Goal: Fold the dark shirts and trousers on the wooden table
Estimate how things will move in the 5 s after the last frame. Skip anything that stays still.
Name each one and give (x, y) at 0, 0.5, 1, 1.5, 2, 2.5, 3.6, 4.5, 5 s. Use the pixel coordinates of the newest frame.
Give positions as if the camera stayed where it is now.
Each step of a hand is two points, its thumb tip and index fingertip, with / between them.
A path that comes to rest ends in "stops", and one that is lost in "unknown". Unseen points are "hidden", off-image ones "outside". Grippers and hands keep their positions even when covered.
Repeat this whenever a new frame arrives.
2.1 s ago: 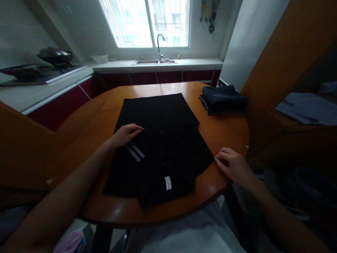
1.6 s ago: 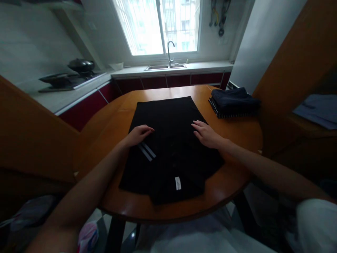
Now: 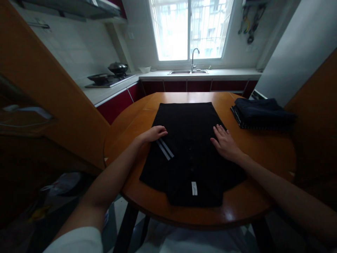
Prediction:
left hand: (168, 133)/(166, 135) (168, 131)/(166, 134) (169, 131)/(166, 134) (154, 123)/(155, 126) (158, 130)/(157, 131) (167, 135)/(165, 135) (169, 130)/(172, 128) (167, 164)/(175, 152) (194, 153)/(202, 145)
right hand: (211, 140)/(211, 130) (232, 126)/(228, 128) (223, 124)/(224, 133) (231, 124)/(229, 130) (231, 124)/(228, 129) (230, 123)/(227, 128) (221, 130)/(220, 131) (227, 126)/(225, 127) (225, 127)/(222, 128)

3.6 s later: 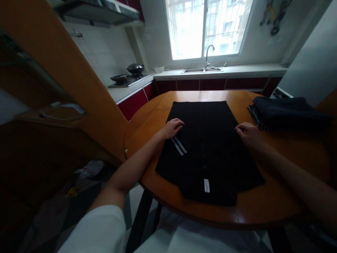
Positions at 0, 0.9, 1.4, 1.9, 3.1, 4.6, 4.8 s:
left hand: (182, 126)/(185, 125) (179, 158)/(187, 148) (206, 150)/(215, 143) (217, 150)/(219, 151) (218, 150)/(222, 151) (204, 123)/(209, 125) (184, 115)/(187, 115)
right hand: (235, 129)/(234, 130) (243, 125)/(240, 126) (240, 126)/(237, 127) (239, 128)/(237, 130) (267, 165)/(265, 162) (240, 123)/(234, 118) (225, 126)/(220, 120)

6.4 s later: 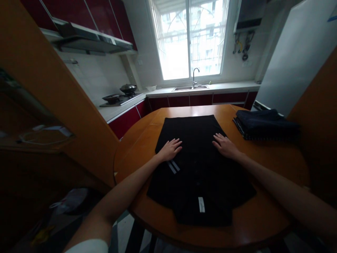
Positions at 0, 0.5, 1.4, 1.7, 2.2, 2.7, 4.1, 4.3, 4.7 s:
right hand: (213, 142)/(214, 136) (216, 139)/(218, 135) (218, 136)/(217, 133) (219, 136)/(217, 132) (220, 138)/(218, 134) (223, 137)/(222, 134) (226, 138)/(224, 133) (233, 139)/(228, 139) (237, 145)/(233, 146)

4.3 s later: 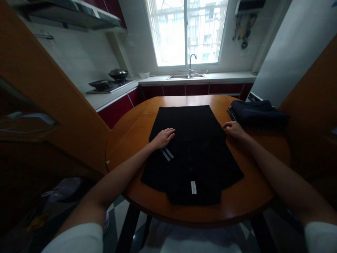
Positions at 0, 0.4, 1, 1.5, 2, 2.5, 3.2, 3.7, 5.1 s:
black polo shirt: (190, 152) (190, 152) (190, 152) (190, 152) (191, 152) (190, 155) (189, 144) stops
left hand: (175, 134)/(176, 131) (175, 134)/(176, 131) (175, 135)/(176, 131) (174, 133)/(175, 130) (184, 201)/(195, 172) (179, 213)/(189, 177) (174, 162)/(176, 164) (189, 176)/(193, 157) (156, 172)/(174, 163)
right hand: (226, 129)/(221, 129) (230, 134)/(225, 136) (229, 133)/(227, 135) (228, 129)/(223, 131) (212, 199)/(196, 172) (213, 205)/(199, 180) (206, 157)/(203, 153) (198, 165)/(192, 152) (225, 169)/(209, 159)

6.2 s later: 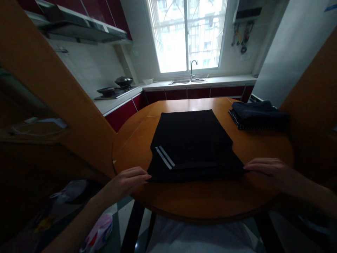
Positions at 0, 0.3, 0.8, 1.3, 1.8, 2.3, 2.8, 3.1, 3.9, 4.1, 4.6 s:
black polo shirt: (192, 148) (192, 144) (190, 135) (190, 134) (190, 134) (190, 134) (190, 136) (190, 135) (189, 133) (188, 131) (190, 137)
left hand: (144, 181)/(153, 179) (147, 160)/(147, 161) (164, 129)/(161, 133) (163, 127)/(162, 130) (187, 130)/(186, 131) (190, 129)/(192, 123) (188, 134)/(190, 126) (188, 135)/(192, 127) (156, 134)/(158, 132) (154, 154)/(161, 147) (149, 159)/(156, 159)
right hand: (252, 170)/(243, 172) (246, 151)/(244, 152) (213, 126)/(217, 128) (213, 124)/(216, 126) (214, 123)/(216, 126) (205, 122)/(204, 119) (203, 128)/(208, 130) (208, 124)/(208, 124) (219, 131)/(215, 127) (220, 146)/(213, 139) (232, 155)/(226, 157)

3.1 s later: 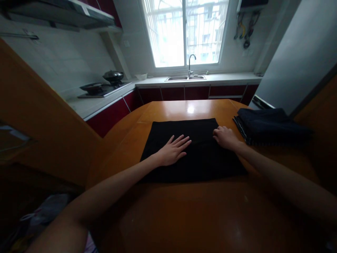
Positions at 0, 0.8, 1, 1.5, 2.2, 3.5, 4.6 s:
black polo shirt: (190, 151) (188, 151) (187, 151) (190, 162) (191, 165) (191, 167) (190, 169)
left hand: (187, 154)/(192, 142) (146, 154)/(150, 149) (143, 186)/(152, 174) (134, 195)/(145, 193) (157, 154)/(153, 156) (189, 190)/(192, 168) (153, 207)/(162, 183)
right hand: (211, 137)/(211, 136) (226, 149)/(221, 142) (229, 172)/(220, 162) (247, 189)/(237, 191) (222, 151)/(225, 152) (196, 191)/(191, 167) (226, 188)/(216, 169)

